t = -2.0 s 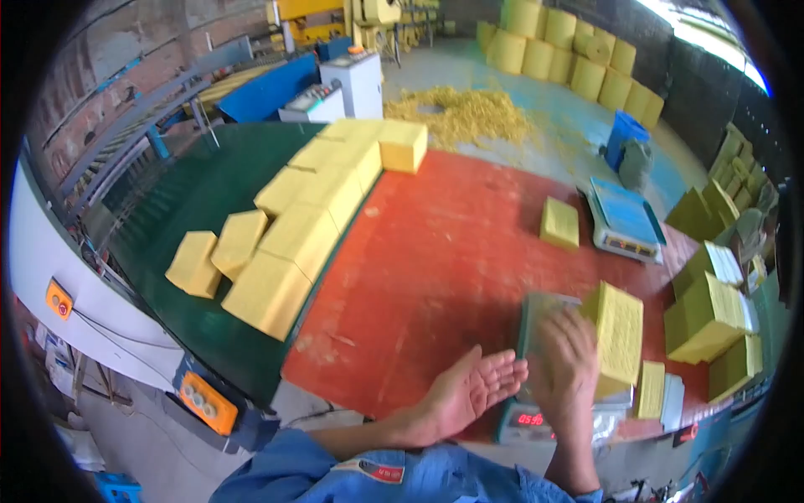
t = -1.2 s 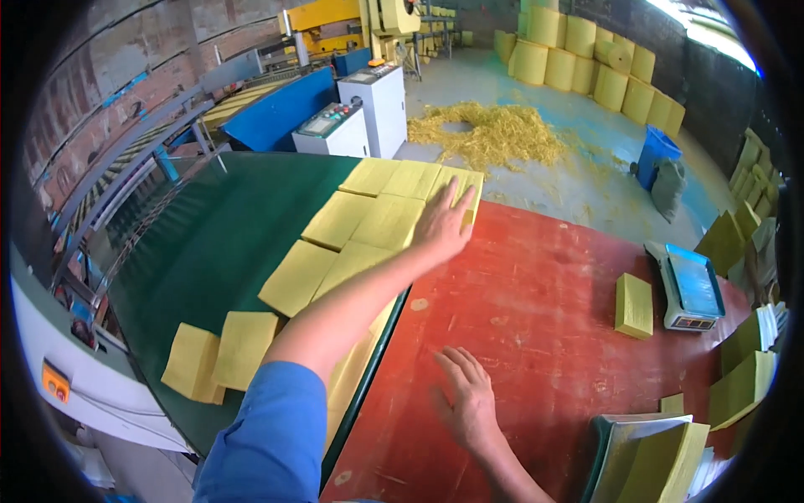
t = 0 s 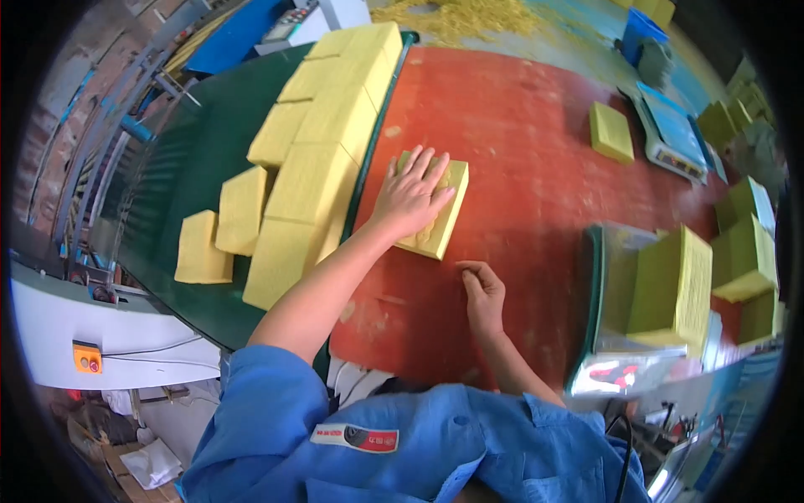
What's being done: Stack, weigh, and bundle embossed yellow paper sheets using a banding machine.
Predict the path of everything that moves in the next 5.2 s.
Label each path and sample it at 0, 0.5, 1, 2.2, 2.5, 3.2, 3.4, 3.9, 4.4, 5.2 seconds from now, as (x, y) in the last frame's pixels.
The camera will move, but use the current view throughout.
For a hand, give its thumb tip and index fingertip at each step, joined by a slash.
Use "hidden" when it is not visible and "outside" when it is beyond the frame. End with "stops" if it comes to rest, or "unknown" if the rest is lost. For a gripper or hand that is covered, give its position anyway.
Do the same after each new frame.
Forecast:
embossed yellow paper stack: (672, 289) (672, 289) (672, 289) (672, 289) (672, 289) (672, 289) (672, 289) (672, 289) (672, 289) (651, 310)
embossed yellow paper stack: (437, 179) (462, 393) (461, 363) (463, 356) (453, 368) (744, 289) (727, 271) (724, 283) (719, 279) (698, 250)
right hand: (467, 275)/(457, 269) (480, 399)/(462, 381) (453, 399)/(452, 370) (509, 380)/(494, 375) (491, 391)/(474, 384) (743, 302)/(723, 290) (725, 282)/(704, 277) (719, 301)/(698, 295) (724, 303)/(704, 280) (701, 277)/(679, 256)

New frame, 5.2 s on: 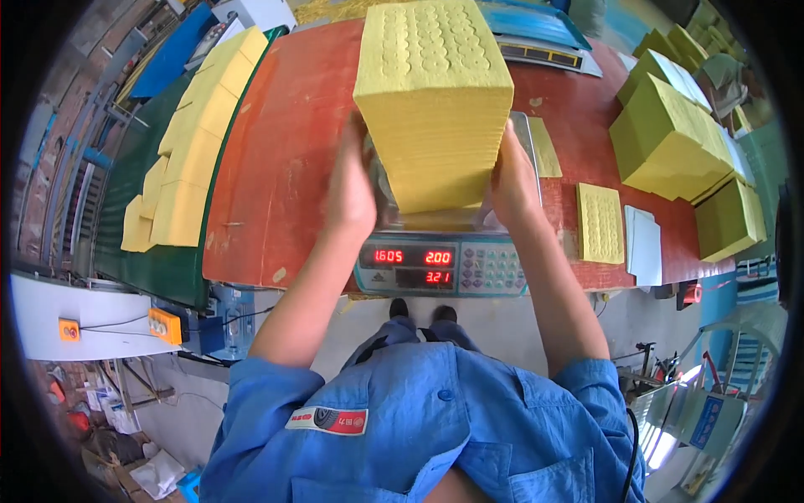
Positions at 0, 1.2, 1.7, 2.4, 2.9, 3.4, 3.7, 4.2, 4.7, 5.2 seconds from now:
embossed yellow paper stack: (437, 179) (436, 182) (436, 182) (465, 198) (484, 220) (528, 237) (643, 264) (673, 247) (678, 252) (702, 243)
embossed yellow paper stack: (433, 78) (439, 87) (439, 87) (447, 128) (493, 143) (549, 160) (678, 219) (711, 206) (745, 222) (727, 203)
left hand: (347, 131)/(368, 120) (346, 267)/(371, 266) (304, 85)/(328, 70) (403, 85)/(428, 99) (461, 81)/(488, 110) (509, 103)/(530, 126) (680, 194)/(673, 207) (708, 191)/(699, 198) (732, 241)/(743, 197) (712, 238)/(732, 215)
right hand: (507, 121)/(481, 116) (510, 299)/(489, 273) (544, 202)/(524, 175) (508, 153)/(509, 127) (497, 258)/(491, 250) (552, 249)/(533, 235) (654, 275)/(645, 257) (693, 249)/(685, 243) (676, 275)/(678, 275) (685, 255)/(685, 257)

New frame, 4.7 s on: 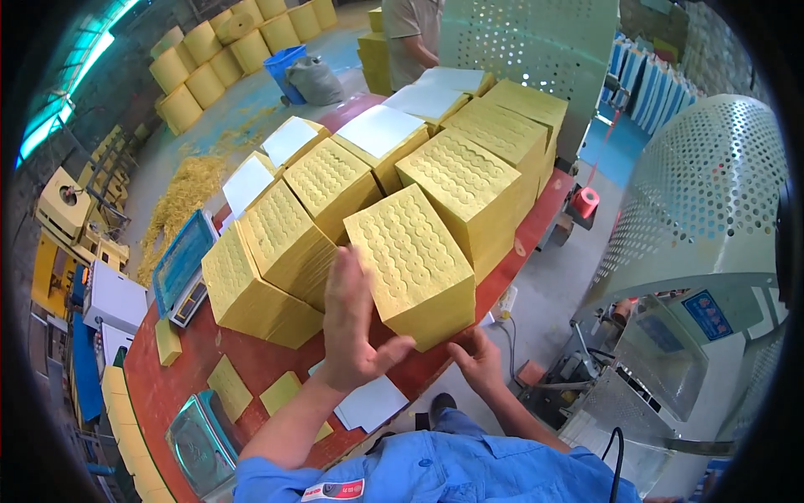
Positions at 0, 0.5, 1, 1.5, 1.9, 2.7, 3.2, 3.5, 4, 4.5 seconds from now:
embossed yellow paper stack: (433, 321) (444, 288) (421, 286) hidden hidden hidden hidden hidden hidden hidden
embossed yellow paper stack: (408, 255) (404, 227) (383, 240) hidden hidden hidden hidden hidden hidden hidden
left hand: (401, 322)/(342, 257) (425, 295)/(415, 240) (431, 315)/(397, 256) outside outside outside/(174, 501) (177, 502)/(160, 490) outside outside outside
right hand: (451, 346)/(458, 339) (456, 300)/(461, 300) (458, 311)/(455, 302) outside outside outside outside/(190, 498) outside outside outside

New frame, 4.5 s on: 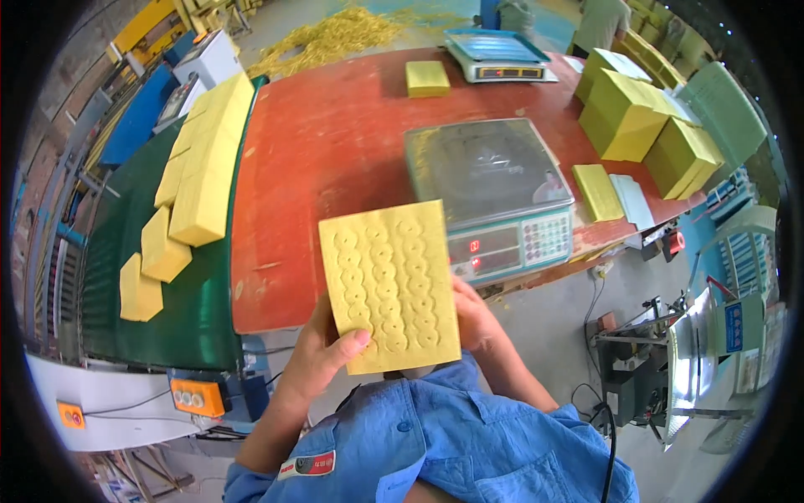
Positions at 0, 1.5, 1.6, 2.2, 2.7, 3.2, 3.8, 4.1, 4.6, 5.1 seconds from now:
embossed yellow paper stack: (389, 287) (484, 147) stops
embossed yellow paper stack: (201, 209) (201, 209) (201, 209) (213, 197) (224, 207) (227, 213) (297, 253) (330, 262) (312, 290) (330, 306)
left hand: (363, 332)/(351, 285) (342, 226)/(337, 220) (261, 234)/(248, 228) (221, 223)/(183, 215) (226, 237)/(190, 215) (201, 205)/(204, 208) (275, 249)/(290, 224) (322, 254)/(326, 217) (289, 298)/(300, 289) (310, 324)/(328, 330)
right hand: (445, 291)/(416, 271) (411, 205)/(392, 183) (333, 228)/(314, 211) (186, 222)/(194, 217) (184, 223)/(198, 218) (248, 203)/(246, 206) (339, 248)/(337, 244) (323, 219)/(326, 189) (329, 281)/(344, 262) (363, 279)/(365, 283)

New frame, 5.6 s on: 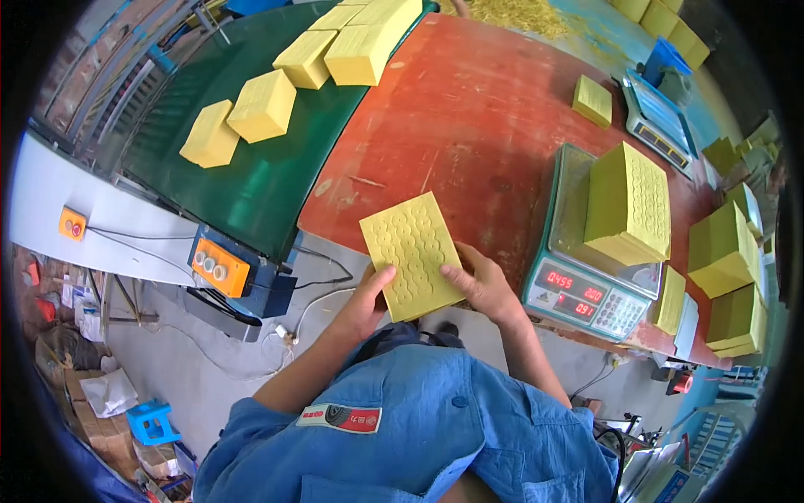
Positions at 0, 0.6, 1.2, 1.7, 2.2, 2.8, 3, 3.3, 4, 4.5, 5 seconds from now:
embossed yellow paper stack: (413, 257) (442, 202) (436, 213) (437, 203) (438, 203) (439, 209) (439, 208) (427, 186) (426, 204) (427, 206) (435, 204)
left hand: (392, 267)/(405, 256) (422, 254)/(392, 180) (427, 237)/(394, 175) (384, 197)/(418, 176) (406, 212)/(405, 175) (426, 237)/(413, 180) (419, 236)/(405, 182) (395, 184)/(412, 189) (388, 192)/(405, 196) (386, 204)/(411, 200) (393, 198)/(417, 198)
right hand: (443, 269)/(452, 246) (465, 255)/(471, 206) (483, 178)/(455, 177) (483, 233)/(482, 227) (480, 248)/(479, 234) (488, 159)/(466, 154) (480, 173)/(454, 179) (486, 187)/(469, 191) (461, 219)/(479, 203) (464, 216)/(483, 180) (476, 206)/(492, 175)

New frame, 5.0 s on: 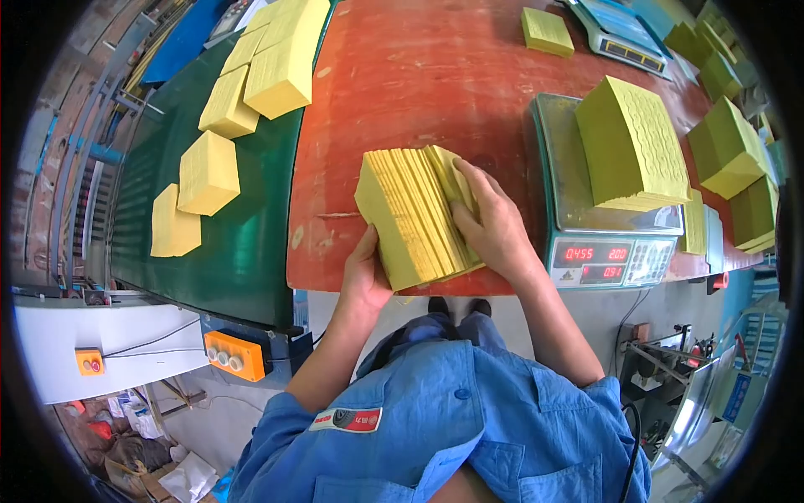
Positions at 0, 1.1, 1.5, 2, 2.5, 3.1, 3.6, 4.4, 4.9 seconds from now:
embossed yellow paper stack: (416, 216) (416, 212) (413, 211) (418, 211) (417, 227) (432, 205) (428, 209) (422, 263) (684, 124)
left hand: (370, 224)/(394, 212) (369, 214)/(386, 208) (361, 219)/(377, 207) (365, 217)/(382, 211) (388, 228)/(399, 213) (390, 224)/(379, 185) (383, 238)/(379, 204) (378, 288)/(397, 237) (695, 83)/(650, 83)
right hand: (460, 206)/(465, 163) (462, 197)/(466, 159) (469, 197)/(472, 160) (459, 201)/(471, 164) (456, 218)/(457, 181) (452, 226)/(460, 181) (444, 262)/(466, 196) (492, 254)/(453, 228) (715, 145)/(685, 129)

